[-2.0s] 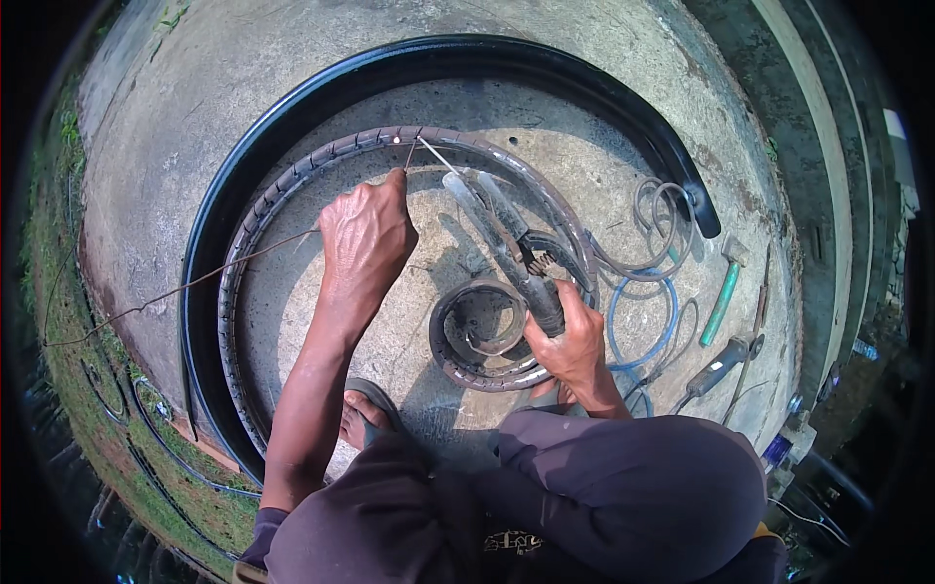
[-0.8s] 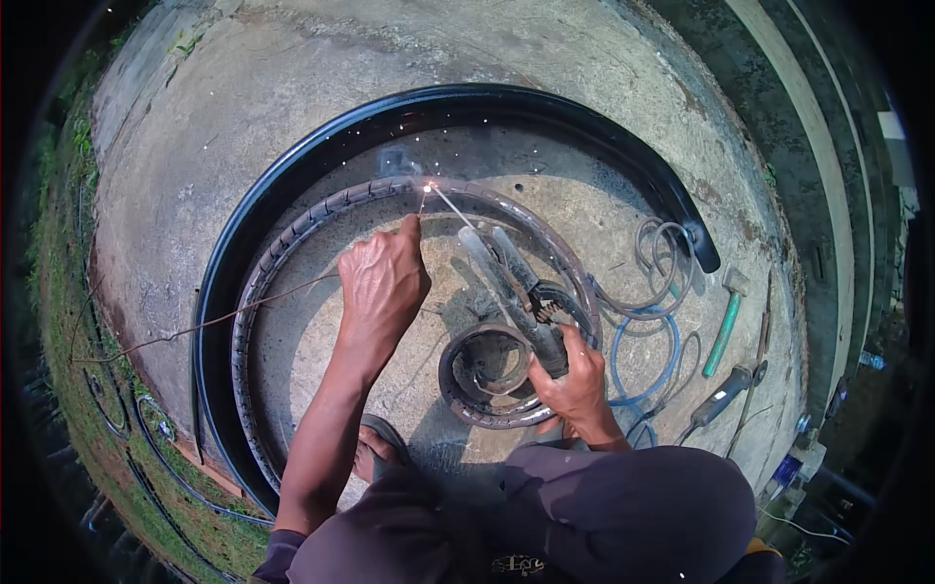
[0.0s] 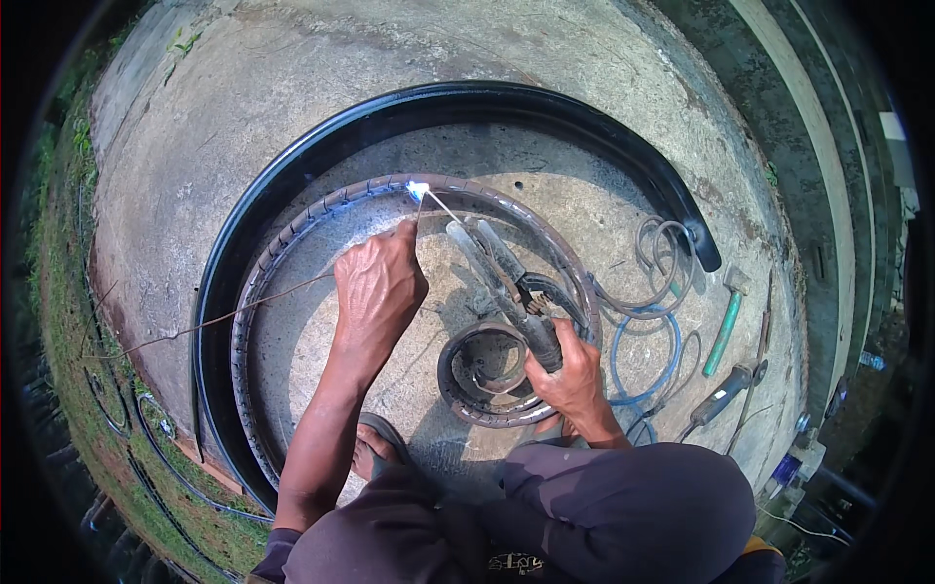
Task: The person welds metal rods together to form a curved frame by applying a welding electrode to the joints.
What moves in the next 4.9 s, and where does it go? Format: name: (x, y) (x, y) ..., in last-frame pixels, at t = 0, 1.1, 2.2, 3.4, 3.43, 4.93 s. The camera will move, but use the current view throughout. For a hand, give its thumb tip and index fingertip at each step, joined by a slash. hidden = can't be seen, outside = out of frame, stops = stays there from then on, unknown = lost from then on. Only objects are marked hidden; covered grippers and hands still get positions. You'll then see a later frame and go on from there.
welding electrode holder: (514, 299) (469, 304) (418, 344) (417, 321) (414, 323) (385, 319)
thin bent filler wire: (278, 295) (285, 434) (301, 462) (263, 394) (261, 396) (267, 389)
left hand: (398, 256)/(405, 233) (311, 399)/(310, 391) (302, 417)/(303, 412) (290, 346)/(282, 328) (289, 348)/(282, 330) (296, 343)/(287, 321)
right hand: (531, 352)/(545, 318) (492, 373)/(500, 343) (463, 393)/(458, 364) (450, 382)/(452, 354) (448, 381)/(451, 352) (427, 365)/(424, 332)

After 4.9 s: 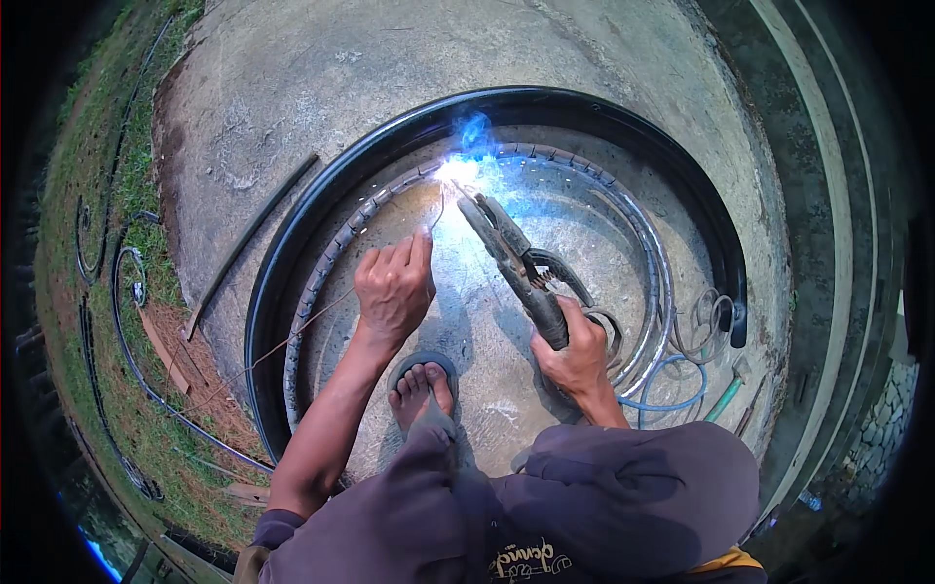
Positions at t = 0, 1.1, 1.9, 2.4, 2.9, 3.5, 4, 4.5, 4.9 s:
welding electrode holder: (519, 272) (615, 305) (630, 294) (603, 295) (606, 324) (722, 388) (706, 400) (702, 396) (697, 397)
thin bent filler wire: (358, 286) (393, 309) stops
left hand: (417, 254)/(421, 229) (731, 468)/(749, 453) (732, 471)/(740, 453) (715, 451)/(731, 435) (701, 445)/(714, 430) (584, 332)/(580, 275) (556, 355)/(538, 299) (572, 380)/(579, 296) (584, 371)/(602, 297)
right hand: (538, 328)/(552, 297) (610, 370)/(593, 340) (609, 382)/(589, 344) (586, 400)/(567, 360) (597, 419)/(571, 382) (695, 407)/(702, 385) (682, 416)/(687, 397) (672, 416)/(681, 398) (664, 419)/(675, 404)

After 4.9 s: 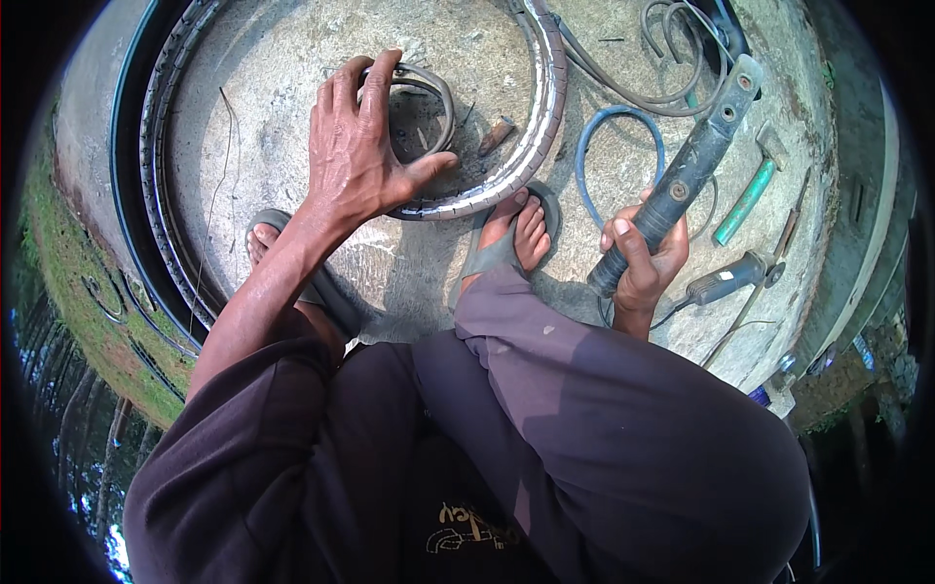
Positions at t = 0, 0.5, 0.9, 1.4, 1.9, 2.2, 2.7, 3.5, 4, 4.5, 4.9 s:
welding electrode holder: (681, 178) (673, 184) (570, 92) (664, 194) (674, 274) (664, 263) (666, 262) (702, 175) (690, 212) (734, 228) (554, 67)
left hand: (449, 161)/(400, 49) (246, 106)/(239, 90) (321, 318)/(309, 281) (353, 215)/(324, 178) (361, 170)/(345, 135) (387, 175)/(366, 162) (379, 157)/(350, 114) (368, 154)/(331, 116) (319, 161)/(291, 135) (295, 177)/(268, 149) (335, 252)/(304, 165)
right hand: (622, 218)/(646, 190) (607, 227)/(633, 207) (534, 201)/(552, 173) (590, 248)/(612, 232) (653, 283)/(649, 268) (658, 267)/(645, 255) (656, 264)/(654, 272) (683, 177)/(679, 182) (693, 201)/(688, 200) (698, 239)/(712, 233) (541, 215)/(600, 174)

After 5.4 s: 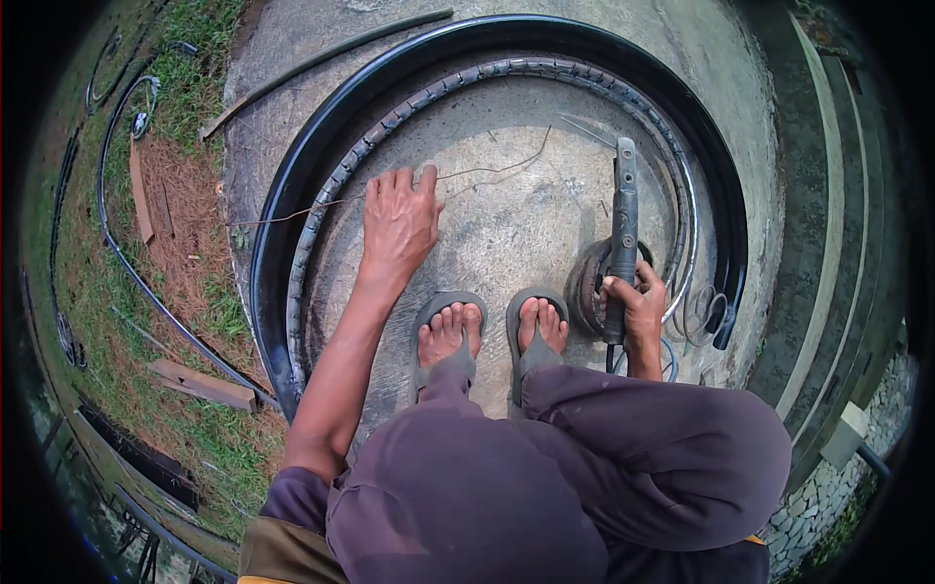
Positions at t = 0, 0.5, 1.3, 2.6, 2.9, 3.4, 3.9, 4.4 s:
welding electrode holder: (624, 237) (615, 213) (537, 245) (537, 188) (528, 185) stops
thin bent filler wire: (387, 191) (393, 255) (416, 267) (385, 205) (387, 205) (387, 211) stops
left hand: (434, 202)/(433, 172) (393, 274)/(405, 244) (438, 274)/(427, 253) (389, 218)/(410, 176) (393, 222)/(409, 177) stops
right hand: (608, 278)/(613, 269) (604, 258)/(606, 243) (540, 263)/(523, 269) (550, 256)/(563, 223) (543, 253)/(561, 219) stops

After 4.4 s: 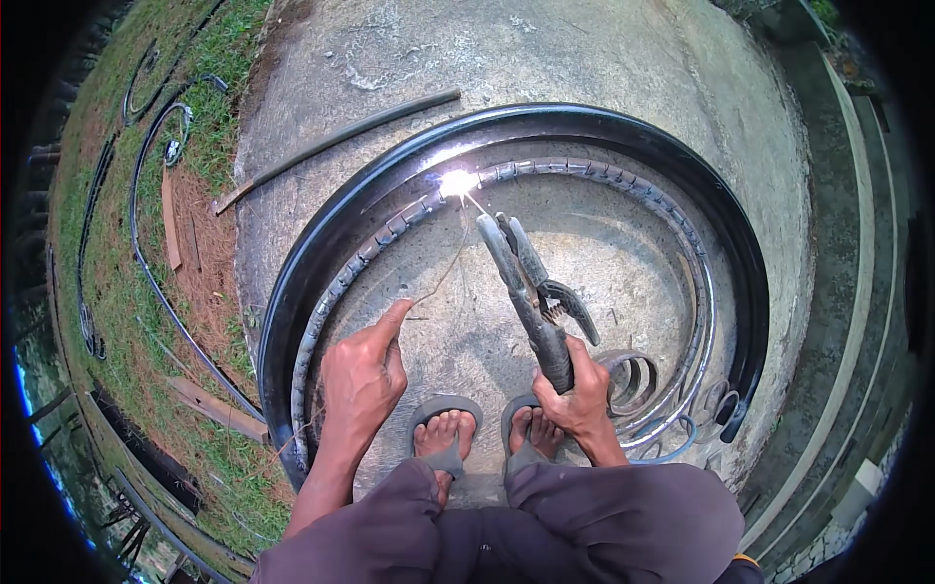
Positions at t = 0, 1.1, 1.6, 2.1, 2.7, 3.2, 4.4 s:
welding electrode holder: (527, 301) (534, 293) (532, 299) (543, 290) (534, 296) (542, 291) (521, 295)
left hand: (392, 341)/(405, 302) (384, 343)/(405, 295) (384, 344)/(405, 295) (384, 339)/(403, 294) (385, 340)/(404, 296) (367, 346)/(387, 300) (372, 347)/(391, 300)

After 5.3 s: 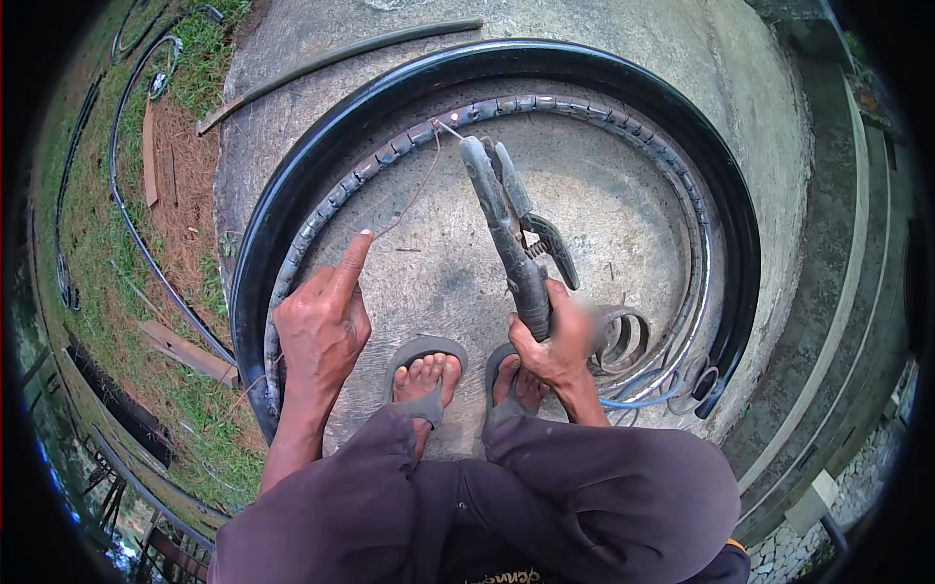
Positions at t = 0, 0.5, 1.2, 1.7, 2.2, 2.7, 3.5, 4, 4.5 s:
welding electrode holder: (510, 237) (505, 239) (512, 238) (493, 243) (492, 243) (499, 239) (494, 245) stops
thin bent filler wire: (354, 255) (352, 259) (342, 265) (333, 274) stops
left hand: (344, 283)/(366, 234) (344, 288)/(367, 236) (335, 294)/(356, 241) (329, 303)/(347, 248) stops

